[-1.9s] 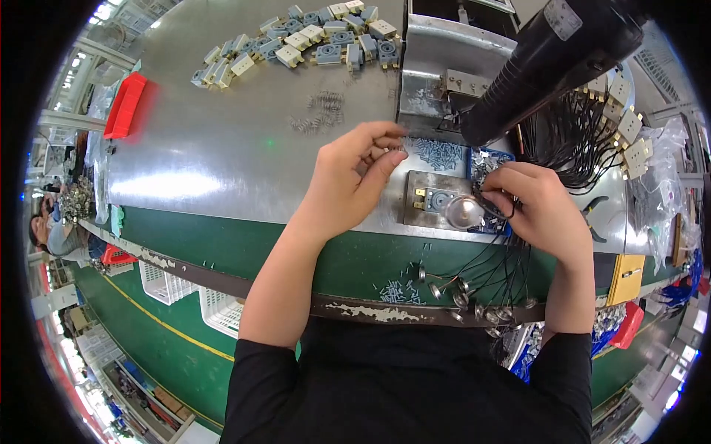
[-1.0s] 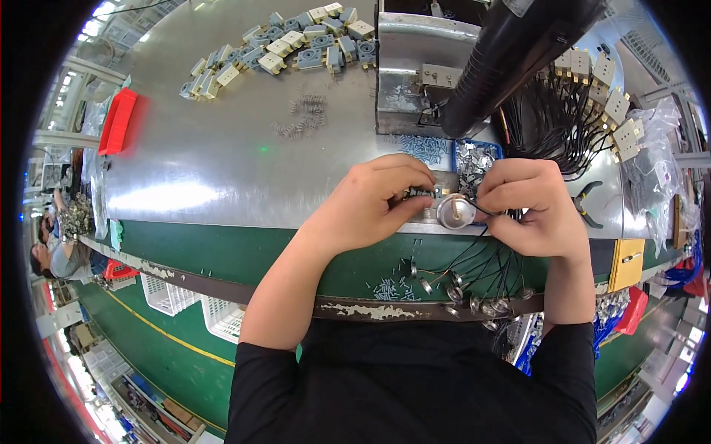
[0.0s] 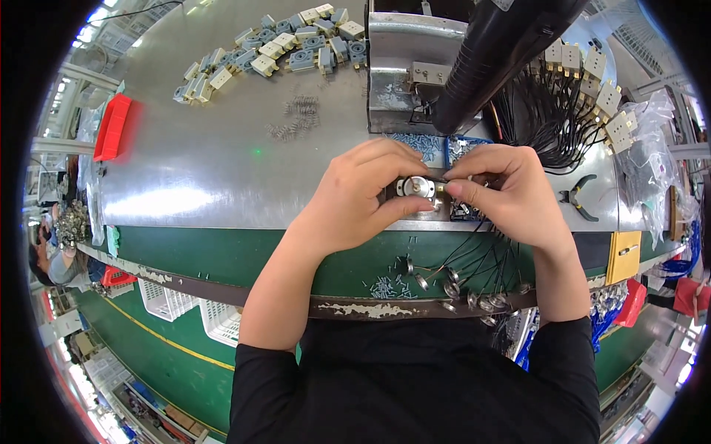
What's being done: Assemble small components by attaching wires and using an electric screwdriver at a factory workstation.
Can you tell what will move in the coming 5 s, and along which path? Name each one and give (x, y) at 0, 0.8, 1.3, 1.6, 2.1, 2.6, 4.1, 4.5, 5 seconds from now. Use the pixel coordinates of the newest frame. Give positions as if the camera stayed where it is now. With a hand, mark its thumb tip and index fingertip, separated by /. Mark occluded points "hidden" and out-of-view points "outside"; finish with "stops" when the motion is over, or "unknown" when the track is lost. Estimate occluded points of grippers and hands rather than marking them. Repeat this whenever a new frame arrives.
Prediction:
black electric screwdriver: (502, 47) (502, 47) (502, 47) (502, 47) (502, 47) (502, 47) (533, 5) outside (538, 72)
left hand: (423, 210)/(426, 172) (427, 212)/(427, 182) (428, 211)/(428, 183) (430, 210)/(430, 181) (430, 211)/(428, 183) (428, 210)/(417, 182) (430, 214)/(435, 187) stops
right hand: (450, 195)/(448, 187) (456, 194)/(449, 185) (460, 186)/(446, 175) (464, 175)/(452, 160) (449, 183)/(443, 171) (448, 176)/(433, 155) (648, 45)/outside unknown

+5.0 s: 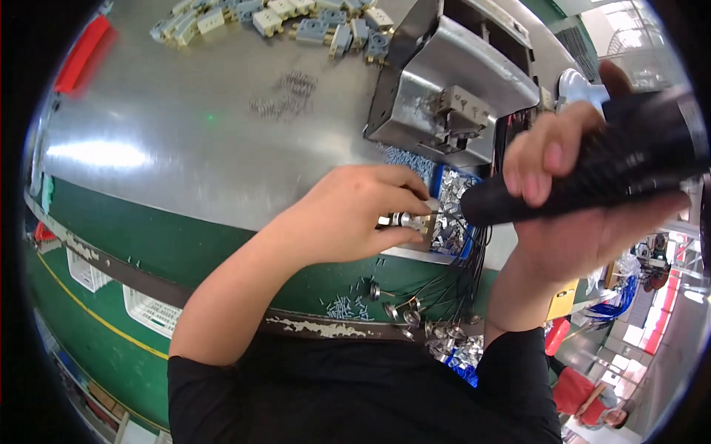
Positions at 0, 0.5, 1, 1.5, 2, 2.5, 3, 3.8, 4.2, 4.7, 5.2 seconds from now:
black electric screwdriver: (594, 166) (569, 203) (555, 226) (566, 230) (603, 104) (587, 87) (586, 165) (543, 187) (536, 182) (513, 225) (519, 219)
right hand: (691, 225)/(583, 42) (649, 275)/(575, 96) (615, 332)/(567, 158) (615, 319)/(553, 140) (679, 209)/(617, 44) (671, 146)/(576, 25) (695, 264)/(598, 36) (652, 282)/(544, 58) (650, 285)/(532, 49) (603, 347)/(546, 134) (606, 342)/(538, 112)

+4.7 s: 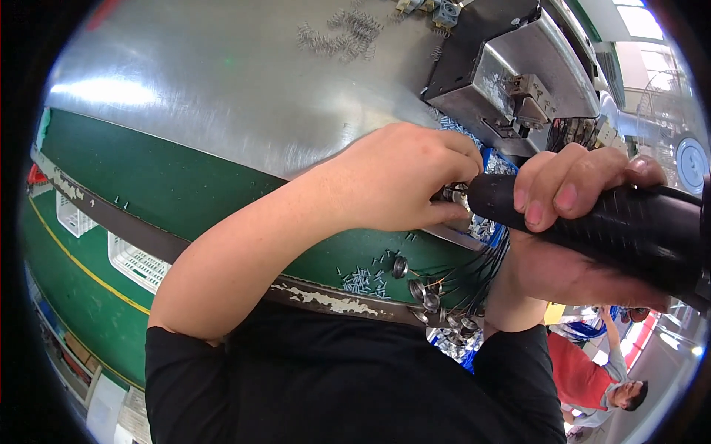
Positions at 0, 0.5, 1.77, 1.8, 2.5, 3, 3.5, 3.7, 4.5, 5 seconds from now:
black electric screwdriver: (594, 220) (596, 216) (625, 116) stops
grey and cream thermostat body: (450, 195) (450, 195) (439, 187) (442, 185) (618, 222) (614, 235) stops
metal disc with black wire: hidden hidden hidden hidden hidden (433, 223) (450, 167) (450, 163) (461, 224) (466, 232)
left hand: (460, 214)/(460, 187) (454, 215)/(456, 185) (440, 197)/(459, 173) (443, 196)/(463, 173) (424, 297)/(465, 271) (446, 251)/(456, 227) (471, 187)/(468, 174) (455, 173)/(469, 143) (436, 230)/(460, 206) (452, 241)/(467, 225)
right hand: (642, 347)/(650, 148) (647, 342)/(639, 127) (445, 212)/(470, 185) (447, 209)/(472, 186) (616, 209)/(630, 219) (503, 246)/(527, 205) (485, 205)/(479, 189) (484, 205)/(483, 193) (472, 246)/(500, 240) (493, 240)/(490, 252)

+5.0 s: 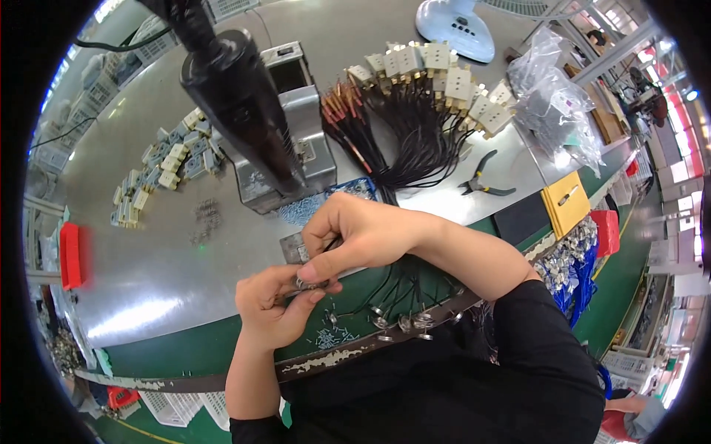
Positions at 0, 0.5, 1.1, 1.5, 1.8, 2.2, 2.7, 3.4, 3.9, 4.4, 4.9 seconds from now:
metal disc with black wire: (303, 282) (293, 254) (287, 242) (289, 245) (288, 239) (345, 224) (327, 235) (322, 222) (334, 168) (342, 179) (336, 213)
grey and cream thermostat body: hidden hidden hidden hidden hidden hidden (158, 245) (227, 279) (310, 255) stops
left hand: (316, 288)/(315, 272) (271, 255)/(292, 242) (294, 247)/(287, 233) (290, 248)/(291, 237) (266, 253)/(261, 225) (168, 205)/(163, 184) (167, 253)/(158, 237) (247, 296)/(215, 265) (319, 266)/(310, 244) (272, 227)/(270, 220) (258, 233)/(257, 219)
right hand: (303, 280)/(334, 278) (336, 232)/(283, 234) (323, 248)/(282, 227) (324, 248)/(293, 234) (334, 256)/(299, 228) (368, 240)/(356, 222) (369, 232)/(364, 225) (368, 221)/(360, 213) (347, 214)/(342, 204) (350, 224)/(346, 215) (354, 225)/(367, 232)

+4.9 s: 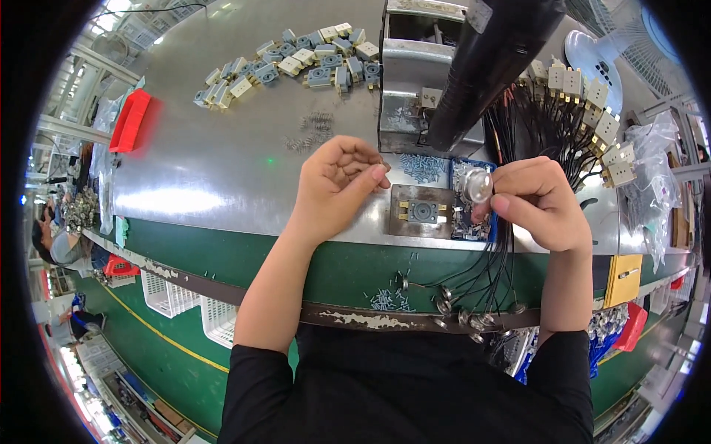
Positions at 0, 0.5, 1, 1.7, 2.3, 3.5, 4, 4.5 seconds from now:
metal disc with black wire: (478, 184) (462, 166) (436, 174) (421, 206) (424, 211) (427, 210) stops
left hand: (377, 166)/(381, 152) (415, 210)/(419, 194) (423, 223)/(424, 202) (424, 217)/(427, 187) (424, 226)/(427, 201) (427, 226)/(429, 200) (427, 226)/(427, 200) (426, 225)/(436, 200)
right hand: (494, 204)/(493, 216) (483, 176)/(475, 175) (468, 188)/(461, 177) (459, 204)/(450, 195) (464, 221)/(452, 214) (466, 191)/(453, 180) (447, 203)/(442, 182) (476, 178)/(500, 151)

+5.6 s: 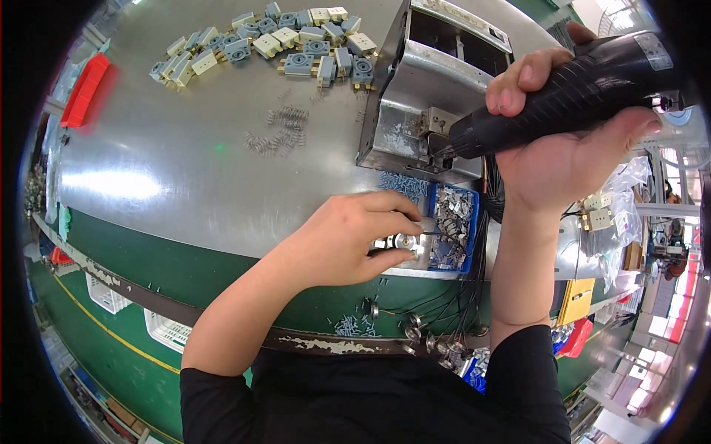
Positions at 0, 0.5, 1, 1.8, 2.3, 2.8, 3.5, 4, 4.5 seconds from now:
black electric screwdriver: (569, 95) (571, 155) (566, 208) (555, 249) (592, 137) (573, 87) (580, 142) (542, 182) (529, 221)
right hand: (662, 169)/(568, 26) (678, 206)/(537, 40) (641, 292)/(561, 107) (604, 337)/(544, 191) (679, 229)/(597, 48) (663, 129)/(558, 23) (685, 206)/(557, 39) (631, 286)/(509, 78) (612, 334)/(508, 136)

